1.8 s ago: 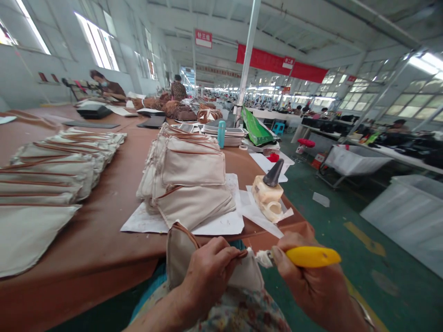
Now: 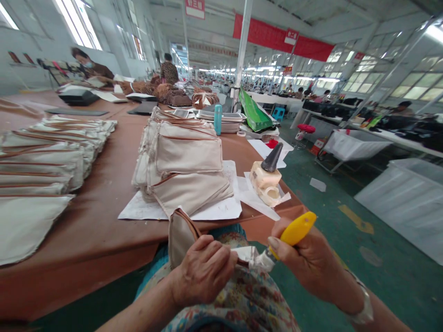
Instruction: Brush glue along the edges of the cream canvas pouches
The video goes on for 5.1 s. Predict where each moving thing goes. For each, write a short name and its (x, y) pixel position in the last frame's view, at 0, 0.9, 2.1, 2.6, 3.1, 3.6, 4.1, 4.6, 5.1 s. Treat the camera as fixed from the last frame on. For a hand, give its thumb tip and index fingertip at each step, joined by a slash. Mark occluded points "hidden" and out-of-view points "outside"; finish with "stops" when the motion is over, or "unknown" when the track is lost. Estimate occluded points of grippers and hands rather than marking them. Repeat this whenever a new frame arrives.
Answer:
yellow-handled glue brush: (284, 242) (275, 236) hidden hidden (311, 217) (289, 217) (272, 208) (287, 212) (293, 217)
cream canvas pouch with brown zipper: (202, 249) (212, 252) (185, 264) (208, 232) (192, 226) (196, 224) (204, 229) (197, 229) (188, 234)
left hand: (230, 265)/(236, 258) (236, 266)/(240, 261) (220, 229)/(208, 229) (225, 164)/(218, 198) (203, 195)/(203, 193) (225, 213)/(227, 215) (228, 226)/(235, 225) (222, 228)/(231, 231) (228, 239)/(231, 242)

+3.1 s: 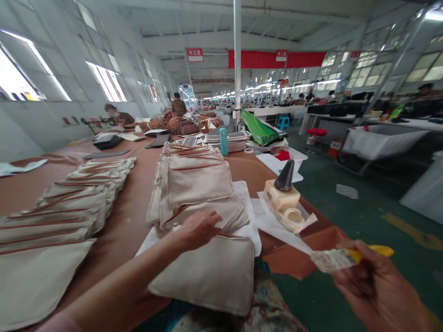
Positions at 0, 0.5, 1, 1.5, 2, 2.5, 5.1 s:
yellow-handled glue brush: (353, 256) (322, 255) (298, 244) (318, 255) (328, 265) (337, 280) hidden
cream canvas pouch with brown zipper: (208, 272) (211, 270) (217, 285) (209, 285) (200, 292) (198, 296) (43, 277)
left hand: (217, 228)/(217, 225) (243, 249)/(246, 250) (248, 272)/(256, 271) (242, 275)/(252, 280) (250, 291)/(254, 294) (250, 299)/(252, 307) (205, 179)/(205, 174)
right hand: (347, 243)/(357, 259) (319, 248)/(324, 257) (294, 236)/(293, 240) (298, 247)/(297, 255) (310, 254)/(309, 264) (307, 271)/(309, 284) unknown

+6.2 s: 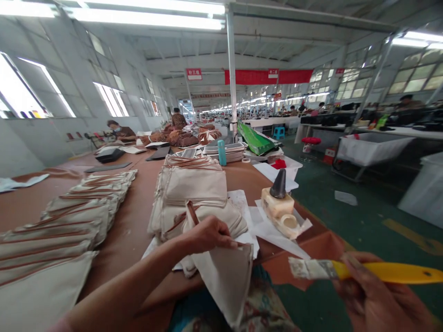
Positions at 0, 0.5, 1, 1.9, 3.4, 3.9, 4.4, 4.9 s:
yellow-handled glue brush: (360, 271) (332, 280) (316, 256) (334, 306) hidden hidden (340, 229) (302, 216)
cream canvas pouch with brown zipper: (223, 269) (230, 302) (244, 304) (250, 323) (210, 289) (273, 273) (202, 282) (208, 276)
left hand: (237, 250)/(227, 251) (250, 287)/(249, 299) (263, 292)/(273, 301) (264, 287)/(266, 295) (260, 321)/(252, 329) (291, 272)/(272, 279) (219, 229)/(214, 232) (238, 244)/(233, 249)
right hand: (345, 259)/(346, 264) (321, 268)/(321, 276) (305, 249)/(305, 256) (317, 290)/(313, 290) unknown

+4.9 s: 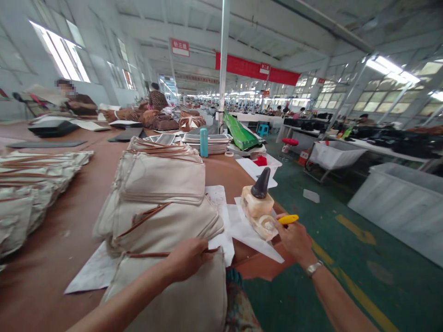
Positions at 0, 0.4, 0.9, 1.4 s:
yellow-handled glue brush: (282, 220) (292, 236) (315, 239) (301, 262)
cream canvas pouch with brown zipper: (170, 295) (173, 283) (184, 302) outside
left hand: (211, 252)/(205, 258) (213, 245)/(212, 250) (222, 266)/(225, 268) (229, 286)/(234, 288)
right hand: (274, 220)/(272, 223) (284, 234)/(282, 233) (307, 233)/(305, 235) (288, 258)/(286, 259)

